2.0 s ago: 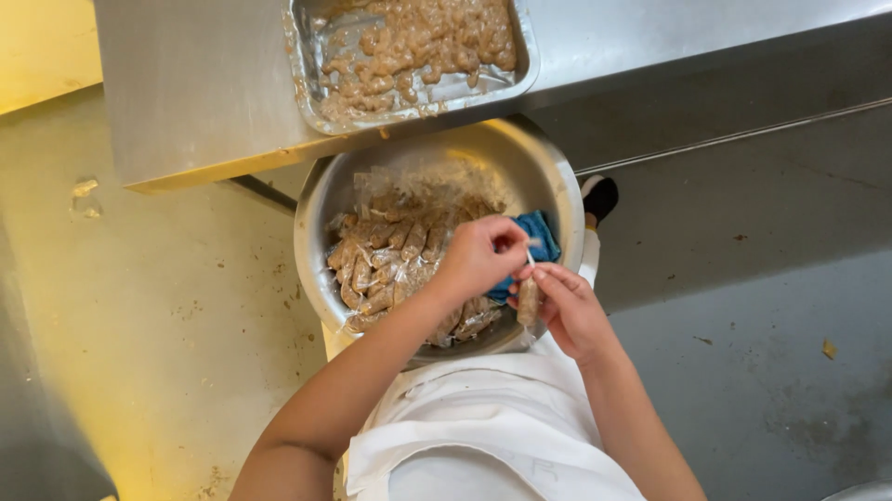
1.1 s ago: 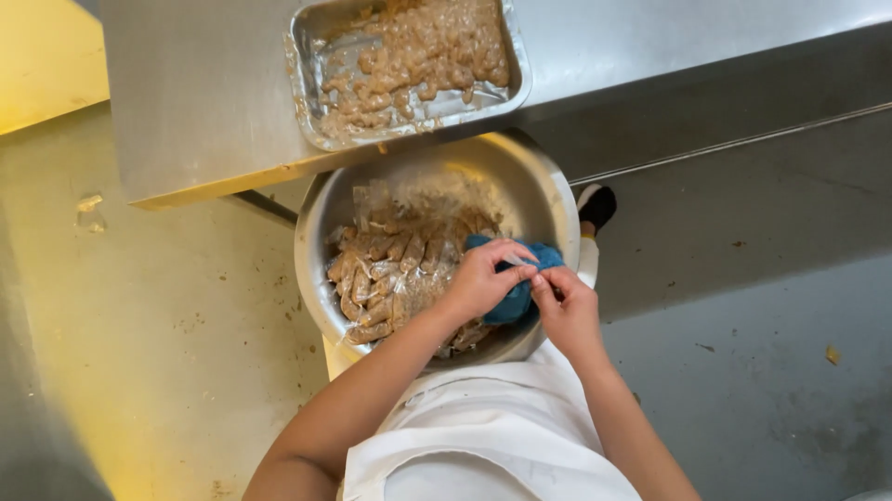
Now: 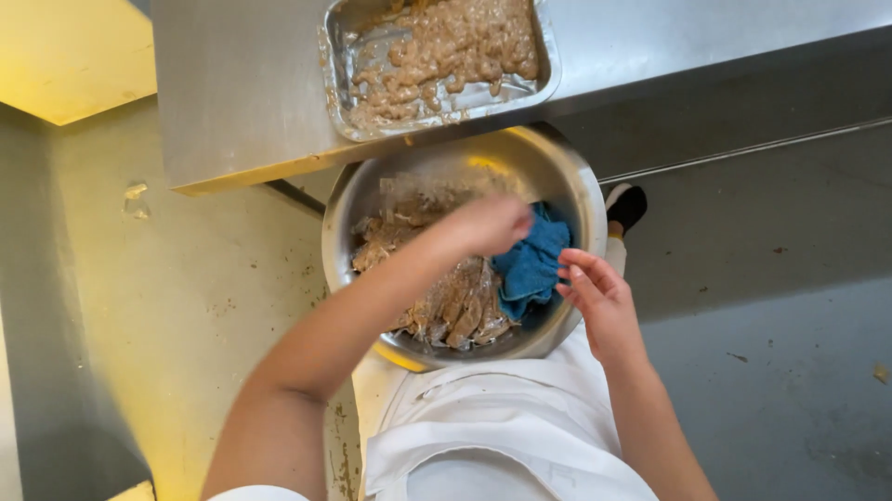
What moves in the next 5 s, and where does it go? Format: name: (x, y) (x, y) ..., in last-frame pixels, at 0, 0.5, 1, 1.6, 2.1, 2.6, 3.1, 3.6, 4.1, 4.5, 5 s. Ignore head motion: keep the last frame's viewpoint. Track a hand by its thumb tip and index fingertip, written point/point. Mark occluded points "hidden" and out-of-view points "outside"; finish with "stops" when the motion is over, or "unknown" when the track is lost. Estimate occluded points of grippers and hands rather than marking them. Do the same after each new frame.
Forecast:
blue cloth: (531, 262) (532, 259) (531, 256) (519, 247) stops
small plastic tube of brown filling: hidden hidden hidden (520, 294) (520, 314) (564, 299) (617, 280) (503, 278) (528, 278) (528, 279) (533, 289)
left hand: (532, 231)/(534, 225) (485, 217)/(492, 197) (507, 233)/(518, 232) (530, 234)/(540, 241) (490, 207)/(495, 217) (517, 296)/(514, 287) (406, 107)/(440, 41) (510, 261)/(506, 231) (523, 254)/(529, 258) (521, 278)/(522, 275) (528, 292)/(529, 286)
right hand: (572, 269)/(566, 252) (516, 301)/(528, 279) (534, 282)/(533, 260) (531, 260)/(523, 253) (527, 290)/(517, 291) (523, 294)/(522, 299) (626, 255)/(604, 269) (510, 263)/(511, 265) (531, 267)/(532, 260) (533, 279)/(531, 273) (533, 290)/(540, 281)

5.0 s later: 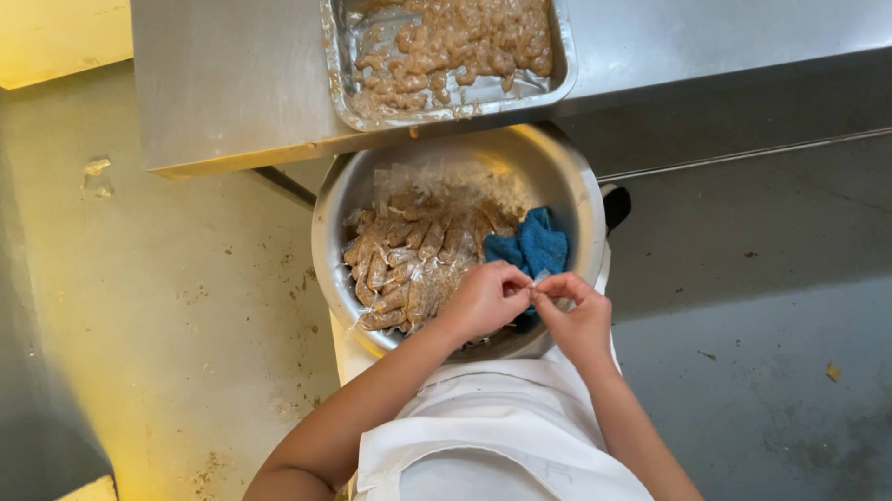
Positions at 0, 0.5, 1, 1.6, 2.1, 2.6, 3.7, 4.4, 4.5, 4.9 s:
blue cloth: (532, 249) (532, 249) (531, 270) (511, 242) stops
small plastic tube of brown filling: (534, 292) (531, 307) (544, 285) (562, 289) hidden hidden hidden hidden hidden hidden
small plastic tube of brown filling: hidden hidden hidden hidden hidden hidden (481, 303) (497, 270) (490, 274) (526, 275)
left hand: (530, 296)/(530, 289) (519, 265)/(526, 252) (547, 288)/(539, 259) (549, 280)/(546, 237) (633, 67)/(631, 38) (448, 274)/(448, 267) (437, 198)/(454, 222) (489, 245)/(491, 277) (481, 240)/(486, 272) (483, 248)/(489, 260)
right hand: (534, 294)/(541, 285) (533, 277)/(521, 277) (550, 286)/(544, 284) (585, 275)/(576, 273) (556, 282)/(553, 264) (487, 279)/(473, 285) (487, 278)/(470, 286) (494, 276)/(477, 279) (496, 276)/(486, 283) (540, 284)/(532, 298)

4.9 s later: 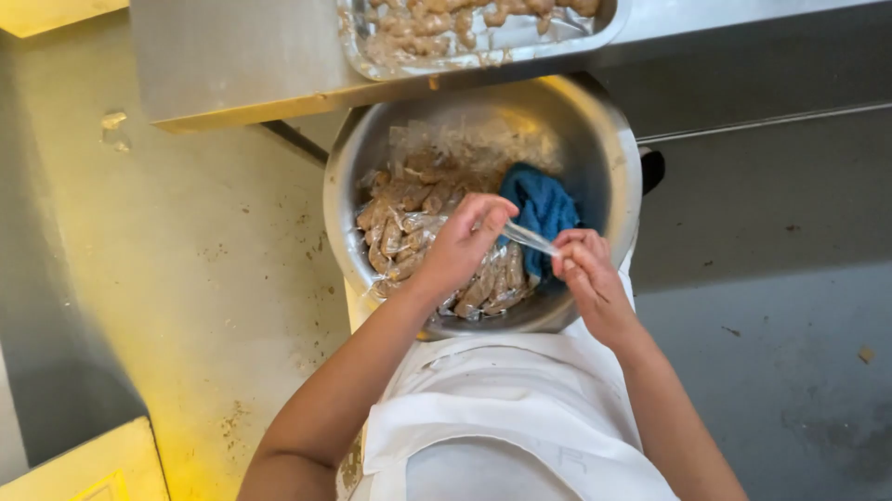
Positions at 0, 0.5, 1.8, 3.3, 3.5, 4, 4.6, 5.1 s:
blue cloth: (539, 212) (539, 212) (539, 212) (539, 212) (539, 212) (545, 226) (547, 227) (557, 234)
small plastic tube of brown filling: (551, 250) (561, 266) (572, 253) (565, 261) (580, 277) (582, 243) (582, 252) (572, 248)
left hand: (505, 220)/(511, 233) (500, 302)/(491, 306) (561, 268)/(562, 250) (560, 260)/(559, 258) (574, 244)/(573, 240) (580, 254)/(579, 225) (590, 246)/(588, 242) (579, 230)/(583, 220)
right hand: (565, 261)/(556, 275) (584, 248)/(572, 253) (569, 261)/(562, 268) (569, 262)/(564, 248) (574, 251)/(565, 244) (588, 250)/(582, 248) (588, 258)/(581, 258) (606, 260)/(597, 260)

